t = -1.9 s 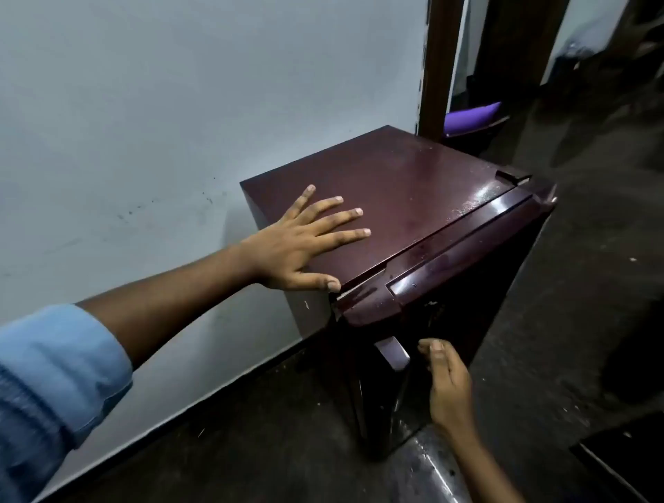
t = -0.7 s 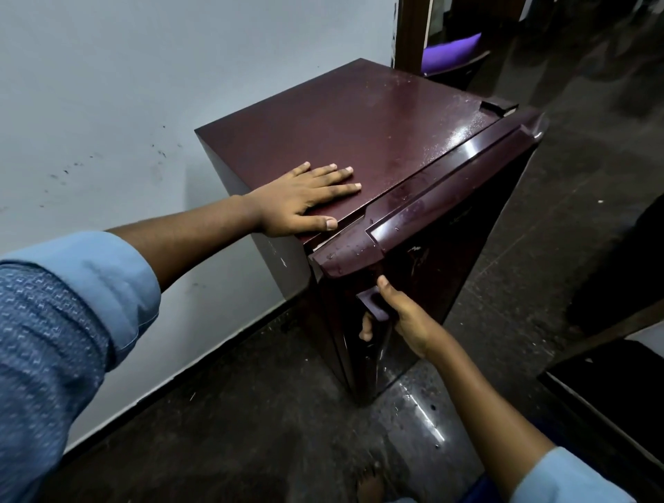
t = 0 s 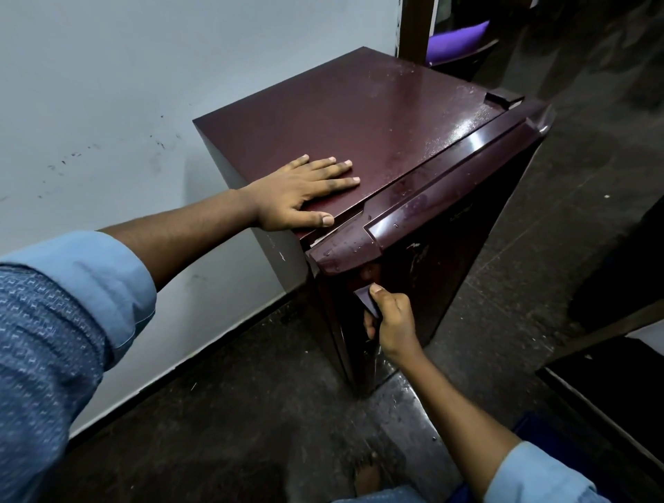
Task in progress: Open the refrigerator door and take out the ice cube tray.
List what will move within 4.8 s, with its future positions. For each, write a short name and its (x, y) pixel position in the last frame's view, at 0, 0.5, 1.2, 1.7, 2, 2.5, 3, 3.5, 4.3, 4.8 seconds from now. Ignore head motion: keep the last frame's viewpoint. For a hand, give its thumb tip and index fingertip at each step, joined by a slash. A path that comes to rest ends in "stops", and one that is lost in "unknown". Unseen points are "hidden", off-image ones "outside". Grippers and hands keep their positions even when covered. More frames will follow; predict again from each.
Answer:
maroon refrigerator door: (431, 228) (438, 244) (469, 263) (500, 289) (528, 311) (580, 321) (588, 311) (592, 298) (636, 285) (639, 292)
left hand: (334, 218)/(356, 179) (334, 217)/(356, 179) (372, 236)/(401, 185) (488, 281)/(546, 227) (552, 298)/(615, 264) (646, 311)/outside outside outside outside outside
right hand: (371, 287)/(368, 326) (404, 310)/(399, 352) (467, 331)/(460, 378) (574, 348)/(519, 393) (641, 369)/(568, 389) outside outside outside outside outside

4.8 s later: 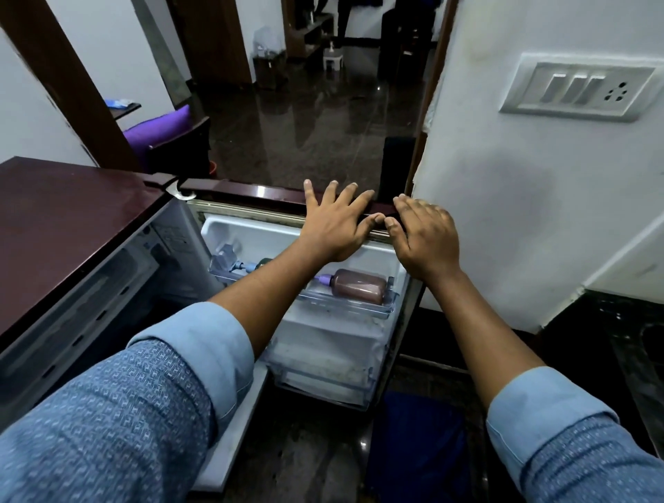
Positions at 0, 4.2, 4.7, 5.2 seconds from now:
maroon refrigerator door: (311, 296) (317, 272) stops
white ice cube tray: hidden (94, 345) (116, 365) (147, 371)
left hand: (377, 214)/(368, 191) (35, 359)/(32, 370) (42, 382)/(31, 401) (63, 399)/(68, 404)
right hand: (393, 217)/(403, 199) (116, 290)/(134, 290) (141, 299)/(163, 306) (185, 297)/(209, 316)

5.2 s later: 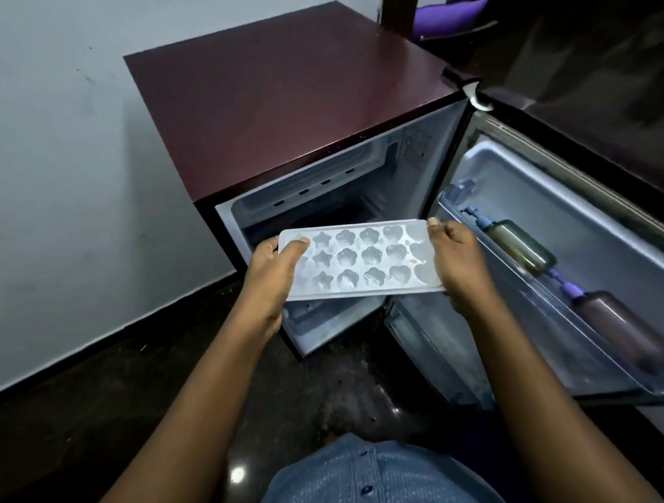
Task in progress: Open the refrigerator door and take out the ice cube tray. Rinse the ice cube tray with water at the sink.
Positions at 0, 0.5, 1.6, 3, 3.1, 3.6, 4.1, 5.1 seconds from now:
white ice cube tray: (360, 259) (429, 321) outside hidden hidden hidden hidden hidden
left hand: (304, 239)/(299, 243) (370, 271)/(366, 272) outside unknown
right hand: (428, 216)/(428, 245) (524, 299)/(510, 324) outside unknown

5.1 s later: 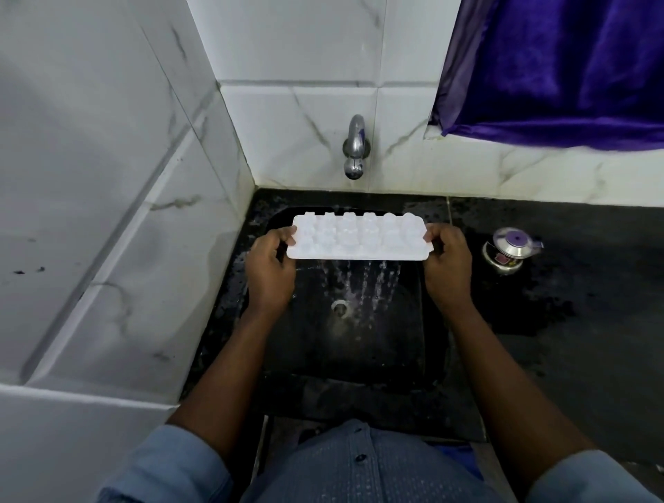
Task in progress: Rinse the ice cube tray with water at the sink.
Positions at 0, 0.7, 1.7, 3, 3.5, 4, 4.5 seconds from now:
white ice cube tray: (359, 236) (361, 237) (368, 248) (319, 217) (325, 213) (312, 211) (310, 209)
left hand: (288, 251)/(291, 245) (283, 254)/(289, 248) (305, 262)/(301, 255) (257, 208)/(276, 209) (261, 203)/(279, 205) (248, 211)/(268, 210) (244, 209)/(266, 207)
right hand: (432, 253)/(426, 242) (437, 255)/(432, 242) (429, 252)/(433, 246) (379, 187)/(374, 191) (354, 169)/(352, 172) stops

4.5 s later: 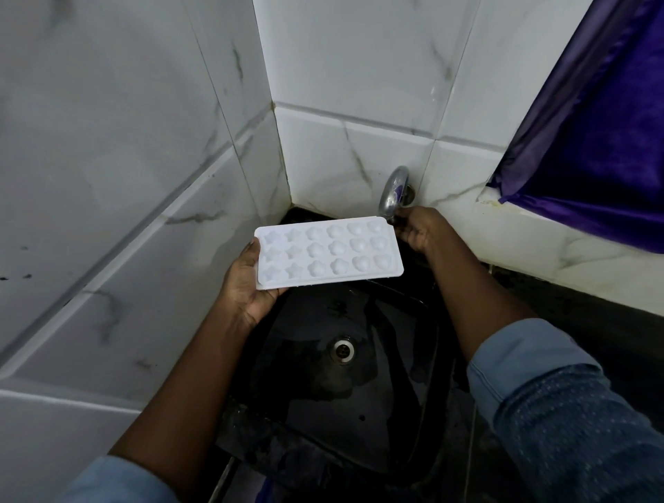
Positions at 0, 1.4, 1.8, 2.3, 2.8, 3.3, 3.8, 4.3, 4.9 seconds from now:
white ice cube tray: (328, 252) (333, 255) (334, 256) (339, 259) (346, 262) (358, 265) (378, 268) (401, 272) (430, 275)
left hand: (260, 239)/(284, 239) (266, 243)/(288, 244) (269, 244)/(290, 246) (273, 245)/(294, 246) (283, 246)/(303, 250) (295, 246)/(318, 249) (317, 246)/(335, 251) (341, 247)/(358, 254) (371, 249)/(387, 255)
right hand: (391, 215)/(390, 213) (388, 218)/(389, 209) (390, 218)/(390, 208) (390, 216)/(393, 206) (390, 219)/(391, 210) (394, 216)/(392, 209) (397, 211)/(398, 211) (468, 266)/(463, 286) (497, 277)/(490, 280)

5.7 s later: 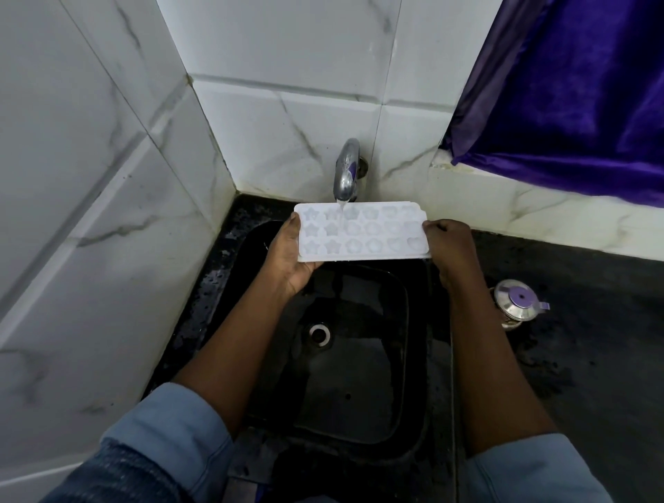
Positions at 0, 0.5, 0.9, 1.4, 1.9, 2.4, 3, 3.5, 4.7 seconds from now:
white ice cube tray: (362, 231) (332, 233) (303, 238) (284, 244) (306, 226) (355, 223) (388, 229) (332, 229) (319, 241)
left hand: (299, 215)/(318, 218) (268, 219)/(288, 223) (238, 227)/(262, 227) (219, 236)/(242, 235) (239, 215)/(263, 216) (290, 206)/(312, 212) (326, 202)/(347, 211) (270, 208)/(293, 216) (252, 226)/(279, 231)
right hand: (425, 220)/(419, 228) (396, 220)/(389, 226) (364, 225)/(364, 240) (346, 230)/(339, 236) (368, 221)/(361, 226) (416, 227)/(410, 227) (449, 244)/(443, 235) (396, 228)/(390, 227) (340, 189)/(347, 189)

